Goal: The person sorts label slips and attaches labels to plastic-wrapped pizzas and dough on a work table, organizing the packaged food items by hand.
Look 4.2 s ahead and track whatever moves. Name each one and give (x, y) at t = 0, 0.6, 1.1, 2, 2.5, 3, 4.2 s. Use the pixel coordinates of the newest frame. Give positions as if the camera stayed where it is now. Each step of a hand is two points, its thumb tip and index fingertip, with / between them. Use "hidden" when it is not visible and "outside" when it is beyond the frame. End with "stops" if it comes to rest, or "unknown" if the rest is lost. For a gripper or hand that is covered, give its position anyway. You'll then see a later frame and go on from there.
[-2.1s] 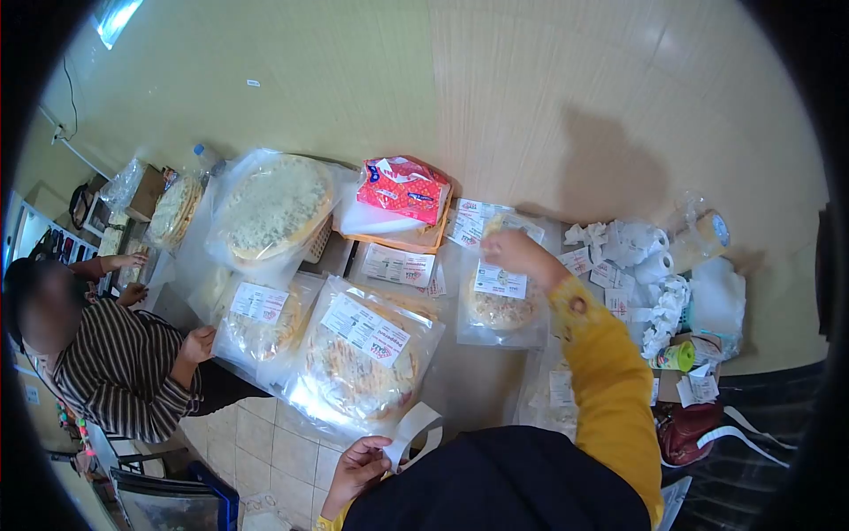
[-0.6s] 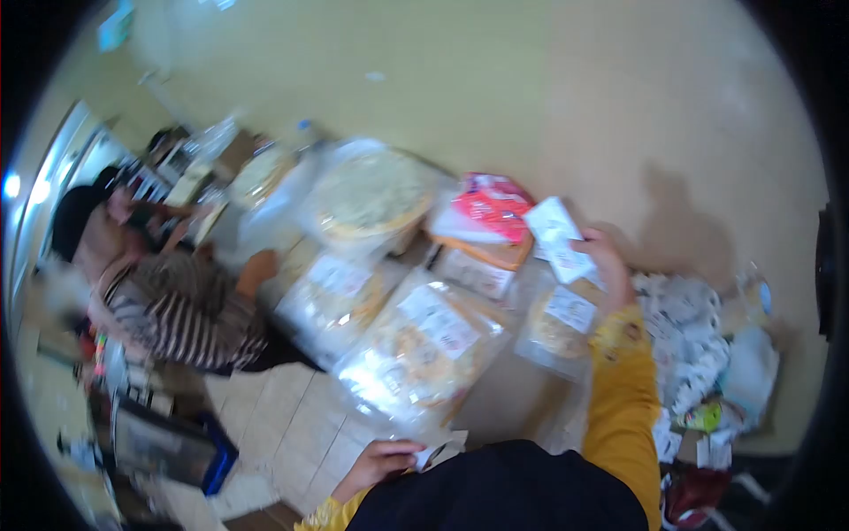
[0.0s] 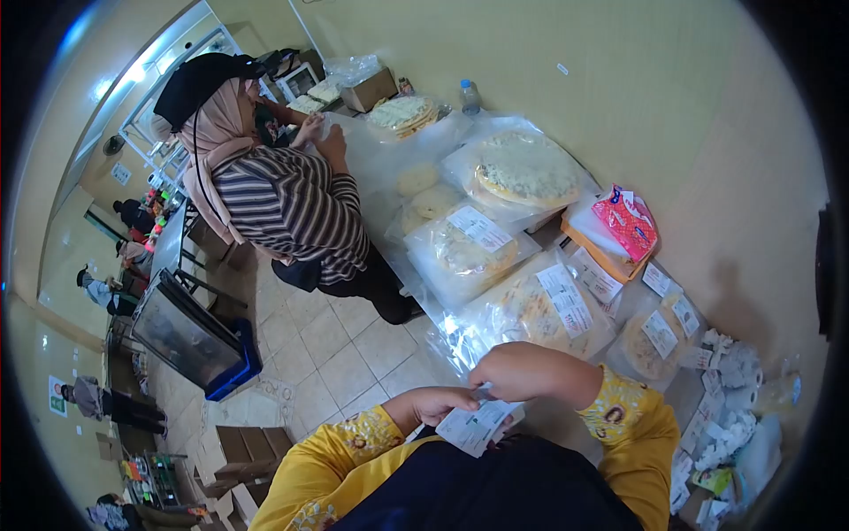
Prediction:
stack of printed labels: (475, 425) (336, 312) (350, 274) (361, 253) (350, 243) (343, 238) (362, 253)
small bagged pizza: (435, 202) (435, 202) (435, 202) (435, 202) (435, 202) (423, 198) (586, 423)
white printed label: hidden hidden (357, 256) (431, 218) (431, 207) (422, 198) hidden
left hand: (475, 400)/(504, 410) (327, 327)/(345, 315) (339, 278)/(357, 275) (348, 264)/(358, 262) (337, 253)/(349, 253) (332, 248)/(343, 248) (349, 272)/(367, 266)
right hand: (494, 398)/(482, 391) (340, 311)/(348, 303) (362, 262)/(366, 260) (437, 218)/(443, 216) (439, 208)/(446, 207) (425, 199)/(425, 202) (597, 436)/(600, 431)

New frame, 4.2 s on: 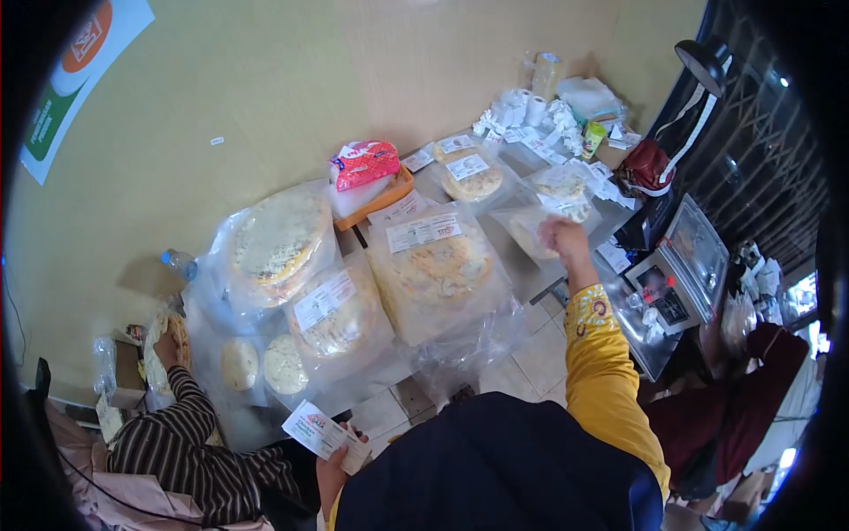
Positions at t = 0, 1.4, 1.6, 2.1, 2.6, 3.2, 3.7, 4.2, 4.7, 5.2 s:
stack of printed labels: (322, 434) (298, 479) (287, 482) (278, 466) (278, 465) (271, 468) (268, 472) (272, 471) (264, 478) (281, 480)
white printed label: hidden (305, 461) (307, 452) (279, 379) (269, 362) (272, 364) (250, 374) (243, 363) (235, 365) (307, 326)
left hand: (346, 450)/(340, 430) (317, 490)/(315, 476) (309, 492)/(308, 480) (296, 474)/(292, 459) (299, 472)/(289, 455) (290, 473)/(284, 459) (285, 476)/(281, 463) (288, 476)/(289, 467) (279, 487)/(281, 477) (300, 495)/(297, 481)
right hand: (548, 221)/(544, 220) (306, 463)/(307, 460) (302, 450)/(303, 447) (276, 372)/(275, 358) (266, 360)/(273, 349) (273, 352)/(272, 349) (252, 371)/(252, 370) (242, 354)/(243, 355) (233, 355)/(239, 360) (212, 341)/(214, 340)

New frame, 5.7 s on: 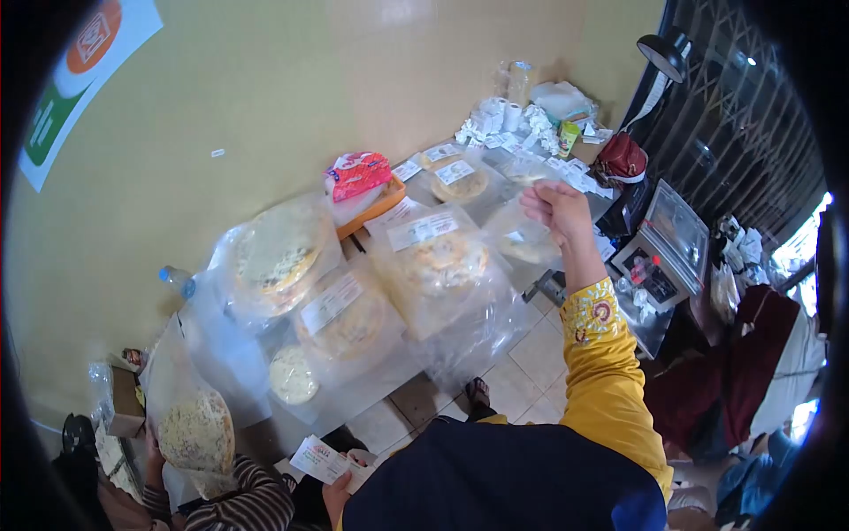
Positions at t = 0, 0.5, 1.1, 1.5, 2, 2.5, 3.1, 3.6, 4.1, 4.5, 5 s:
stack of printed labels: (325, 462) (350, 430) (322, 441) (320, 466) (307, 465) (309, 470) (321, 467) (332, 484) (332, 485) (336, 486) (382, 458)
small bagged pizza: (525, 236) (511, 225) (511, 225) (511, 225) (511, 225) (511, 225) (511, 225) (511, 225) (511, 225) (511, 225) hidden
small bagged pizza: (293, 374) (293, 374) (293, 374) (293, 374) (293, 374) (297, 406) (305, 412) (303, 413) (305, 413) (320, 440) (523, 210)
white printed label: (412, 269) (503, 212) (503, 212) (503, 212) (503, 212) (503, 212) (503, 212) (503, 212) (503, 212) (503, 212) hidden
white printed label: hidden hidden hidden hidden (326, 414) (324, 445) (370, 433) (318, 412) (310, 409) (364, 352) (442, 268)
left hand: (347, 474)/(342, 459) (374, 432)/(364, 419) (348, 447)/(340, 434) (338, 475)/(336, 465) (318, 465)/(321, 455) (322, 469)/(323, 461) (329, 467)/(333, 458) (339, 483)/(343, 475) (340, 485)/(344, 478) (347, 481)/(353, 475) (393, 454)/(392, 451)
right hand: (541, 187)/(536, 185) (534, 220)/(541, 211) (330, 433)/(329, 421) (326, 461)/(327, 454) (314, 412)/(315, 409) (310, 439)/(311, 435) (358, 431)/(361, 429) (313, 414)/(316, 415) (331, 419)/(324, 422) (308, 420)/(303, 417) (536, 177)/(523, 172)

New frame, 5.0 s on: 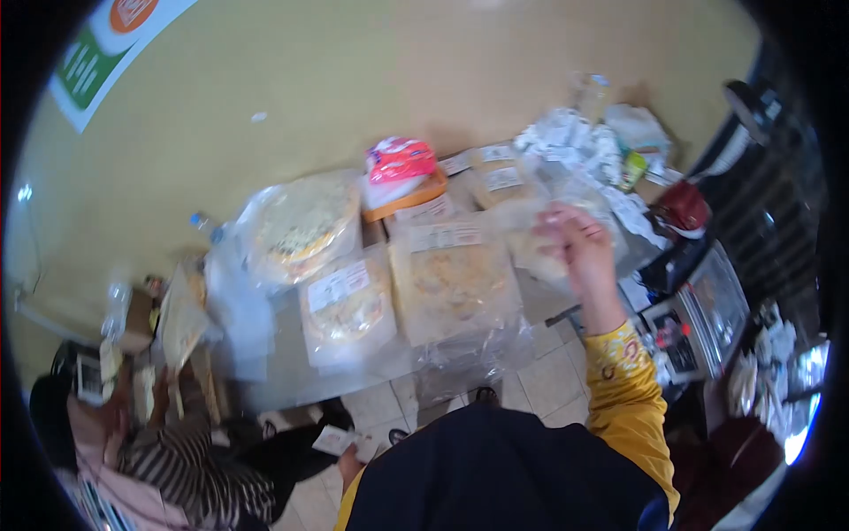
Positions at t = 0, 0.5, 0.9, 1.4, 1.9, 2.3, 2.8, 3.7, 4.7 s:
stack of printed labels: (342, 442) (362, 460) (335, 457) (329, 464) (320, 446) (368, 430) (366, 444) (458, 380) (472, 214)
white printed label: (459, 277) (552, 217) stops
left hand: (353, 442)/(355, 438) (363, 461)/(364, 453) (332, 462)/(337, 455) (322, 470)/(331, 467) (327, 435)/(336, 434) (383, 390)/(386, 393) (401, 440)/(388, 435) (489, 394)/(485, 385) (427, 414)/(420, 396)
right hand: (563, 216)/(551, 206) (557, 232)/(561, 239) (283, 336)/(284, 334) (298, 329)/(302, 330) (288, 386)/(287, 380) (535, 240)/(534, 239) (558, 154)/(557, 151) (461, 390)/(447, 364) (498, 188)/(491, 186)

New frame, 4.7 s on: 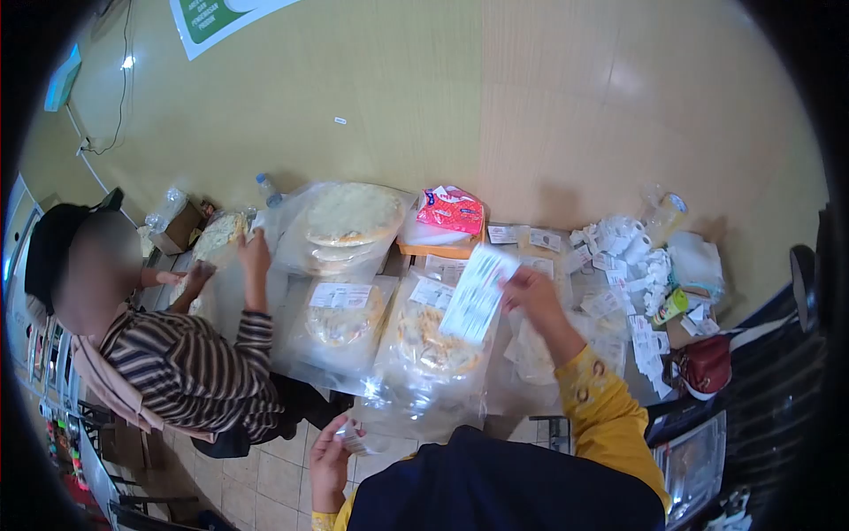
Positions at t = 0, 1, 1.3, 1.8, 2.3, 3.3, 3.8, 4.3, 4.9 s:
stack of printed labels: (478, 293) (498, 237) stops
white backing paper strip: (356, 438) (388, 442) (391, 441) (372, 449) (292, 464) (315, 415) (462, 404) (504, 397) (482, 390)
left hand: (339, 435)/(344, 420) (378, 443)/(370, 436) (382, 442)/(376, 432) (363, 452)/(351, 434) (292, 466)/(285, 446) (319, 438)/(314, 413) (461, 411)/(466, 380) (489, 400)/(495, 377) (474, 389)/(481, 367)
right hand: (501, 284)/(496, 278) (508, 230)/(509, 235) (500, 239)/(502, 240) (504, 224)/(506, 221) (366, 263)/(361, 249) (337, 440)/(338, 432) (470, 421)/(469, 409) (523, 420)/(519, 412) (636, 382)/(639, 381)

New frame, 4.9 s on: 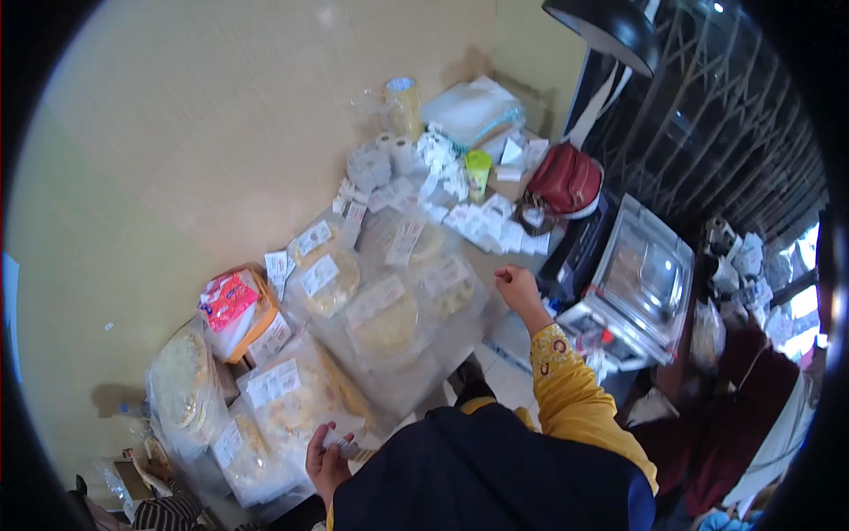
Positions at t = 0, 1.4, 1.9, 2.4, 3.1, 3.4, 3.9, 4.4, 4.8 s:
white backing paper strip: (342, 443) (373, 370) (369, 370) (368, 373) (381, 380) (379, 376) (381, 370) (379, 376) (376, 380)
left hand: (335, 449)/(322, 429) (367, 380)/(355, 364) (364, 384)/(352, 369) (363, 387)/(350, 372) (375, 393)/(362, 377) (375, 396)/(363, 380) (378, 390)/(366, 374) (375, 395)/(362, 379) (372, 401)/(361, 386)
right hand: (497, 279)/(499, 274) (520, 209)/(518, 204) (503, 203)/(505, 203) (522, 218)/(523, 213) (478, 223)/(500, 215) (477, 228)/(500, 215) (474, 231)/(493, 214) (472, 236)/(486, 218) (478, 233)/(483, 227)

